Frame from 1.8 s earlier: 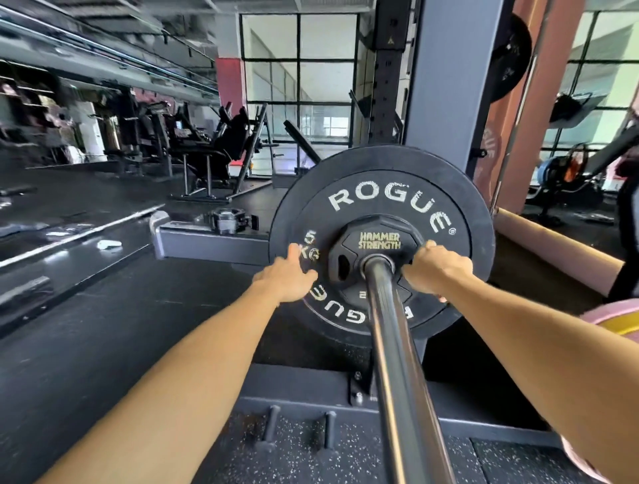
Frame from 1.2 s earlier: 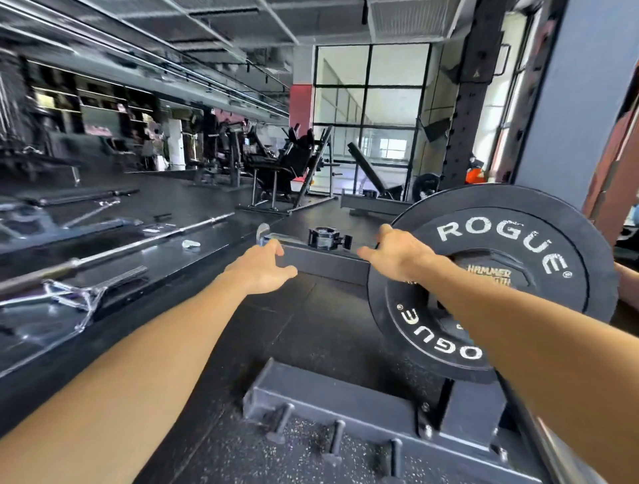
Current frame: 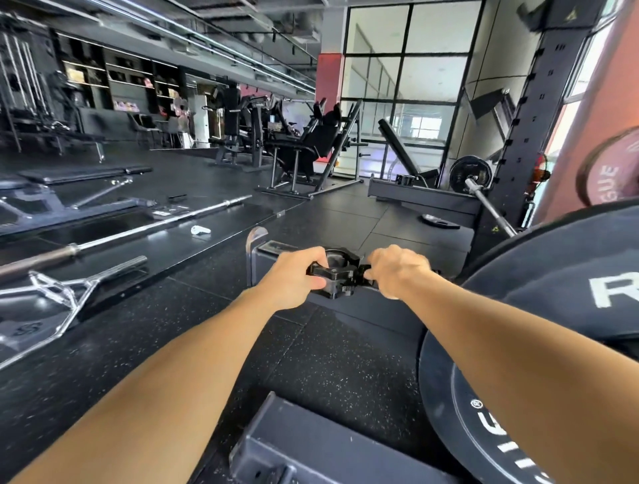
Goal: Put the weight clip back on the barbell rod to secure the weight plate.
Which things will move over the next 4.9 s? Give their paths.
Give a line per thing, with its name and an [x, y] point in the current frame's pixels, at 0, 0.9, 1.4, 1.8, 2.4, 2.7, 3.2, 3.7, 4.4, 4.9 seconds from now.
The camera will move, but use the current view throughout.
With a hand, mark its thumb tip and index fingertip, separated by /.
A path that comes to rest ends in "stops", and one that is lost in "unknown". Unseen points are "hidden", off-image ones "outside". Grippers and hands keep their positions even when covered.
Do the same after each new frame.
black barbell clip: [339, 272] hidden hidden hidden hidden hidden outside outside outside outside

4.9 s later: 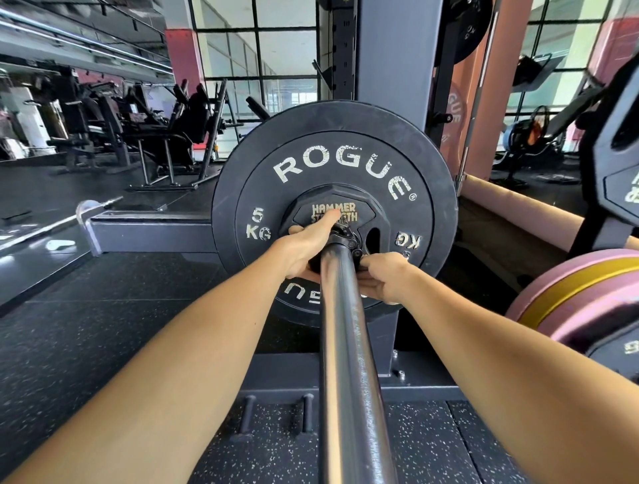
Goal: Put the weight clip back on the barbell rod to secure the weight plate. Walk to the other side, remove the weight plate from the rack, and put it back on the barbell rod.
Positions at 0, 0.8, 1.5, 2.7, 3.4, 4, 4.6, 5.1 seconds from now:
left hand: [338, 208]/[335, 232] [314, 235]/[314, 255] [278, 305]/[267, 333] unknown
right hand: [366, 266]/[359, 272] [367, 259]/[354, 254] [426, 326]/[414, 331] outside outside outside/[23, 179] [86, 152]/[100, 162] [139, 145]/[149, 153]

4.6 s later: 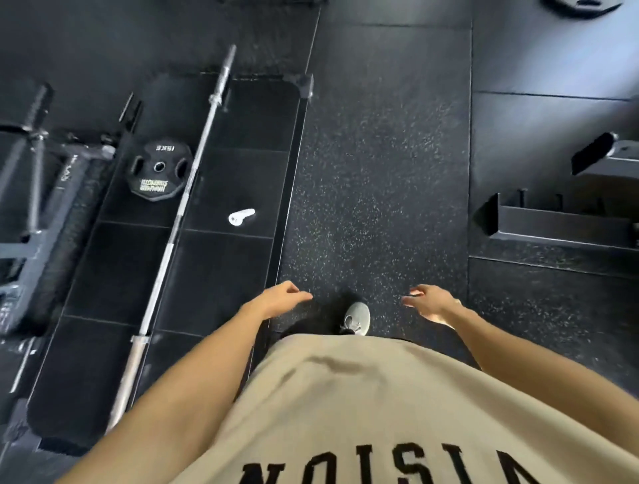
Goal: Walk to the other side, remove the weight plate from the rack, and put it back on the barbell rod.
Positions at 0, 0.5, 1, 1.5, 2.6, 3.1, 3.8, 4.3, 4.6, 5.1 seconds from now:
left hand: [313, 288]/[302, 290] [332, 107]/[322, 120] outside/[371, 7] outside outside outside outside outside outside outside
right hand: [398, 292]/[408, 288] [405, 138]/[415, 147] [429, 36]/[436, 50] outside outside outside outside outside outside outside

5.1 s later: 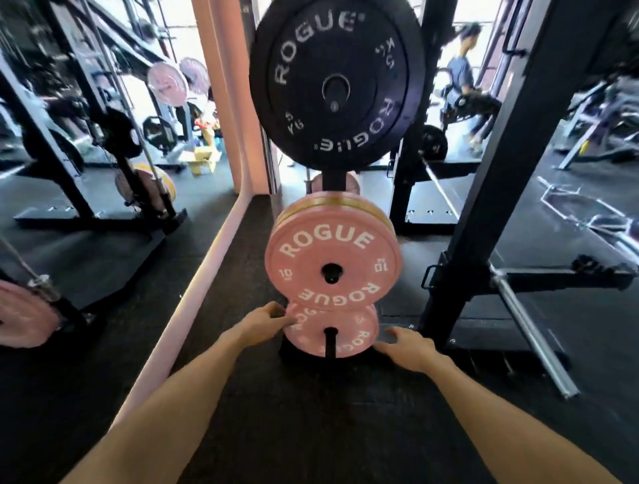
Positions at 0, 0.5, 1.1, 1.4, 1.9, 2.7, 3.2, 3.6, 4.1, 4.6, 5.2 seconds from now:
black Rogue 5 kg plate: [336, 88] [336, 88] [335, 81] [335, 86] [336, 85] [334, 102] [353, 117] [408, 152] [632, 194] outside outside
left hand: [300, 317]/[287, 313] [294, 112]/[281, 112] [297, 29]/[259, 1] [302, 44]/[272, 24] [300, 48]/[268, 24] [290, 49]/[251, 16] [287, 38]/outside [342, 56]/outside outside outside outside/[635, 268]
right hand: [373, 340]/[383, 328] [387, 137]/[399, 130] [378, 16]/[401, 19] [371, 33]/[408, 21] [372, 31]/[401, 23] [388, 35]/[411, 29] [437, 25]/[454, 10] [544, 45]/[557, 30] outside outside outside

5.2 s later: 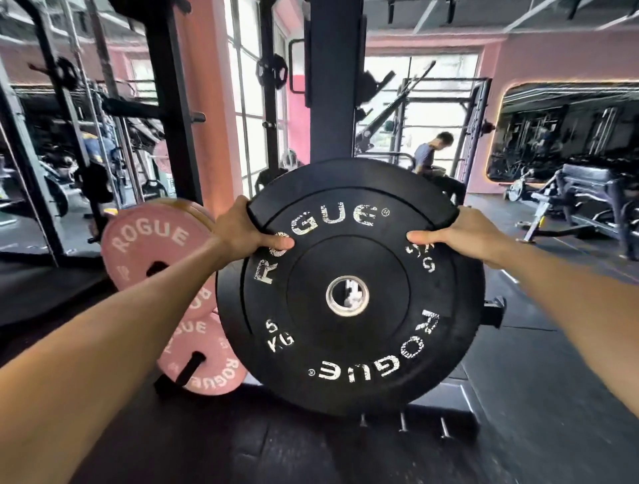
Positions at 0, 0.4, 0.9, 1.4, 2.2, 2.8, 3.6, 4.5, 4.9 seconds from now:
black Rogue 5 kg plate: [347, 293] [354, 369] [352, 399] [352, 388] [353, 349] [355, 318] [356, 304] stops
left hand: [297, 244]/[259, 213] [311, 347]/[283, 312] [315, 386]/[289, 350] [305, 392]/[285, 359] [309, 346]/[295, 316] [317, 314]/[306, 288] [321, 298]/[308, 272] [330, 318]/[319, 297] [331, 327]/[320, 304]
right hand: [408, 240]/[417, 229] [405, 351]/[414, 335] [391, 387]/[405, 372] [393, 387]/[428, 360] [389, 351]/[412, 321] [384, 316]/[404, 290] [382, 300]/[402, 275] [378, 318]/[395, 300] [376, 332]/[392, 309]

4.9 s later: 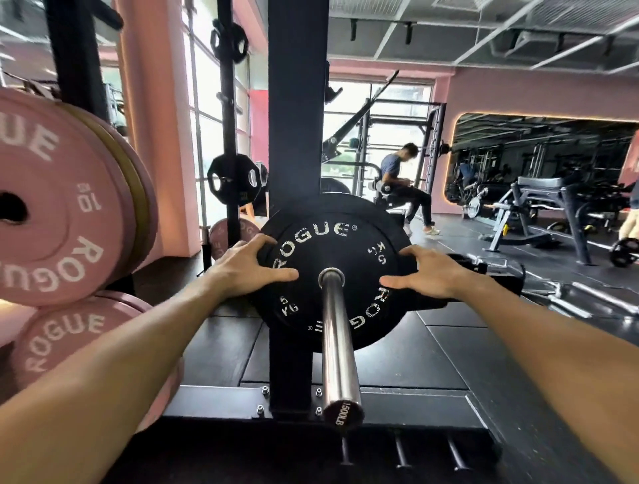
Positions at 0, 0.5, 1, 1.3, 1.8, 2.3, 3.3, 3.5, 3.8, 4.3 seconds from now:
left hand: [301, 264]/[282, 238] outside outside outside outside outside outside outside outside outside
right hand: [379, 272]/[397, 246] outside outside outside outside outside outside outside outside outside

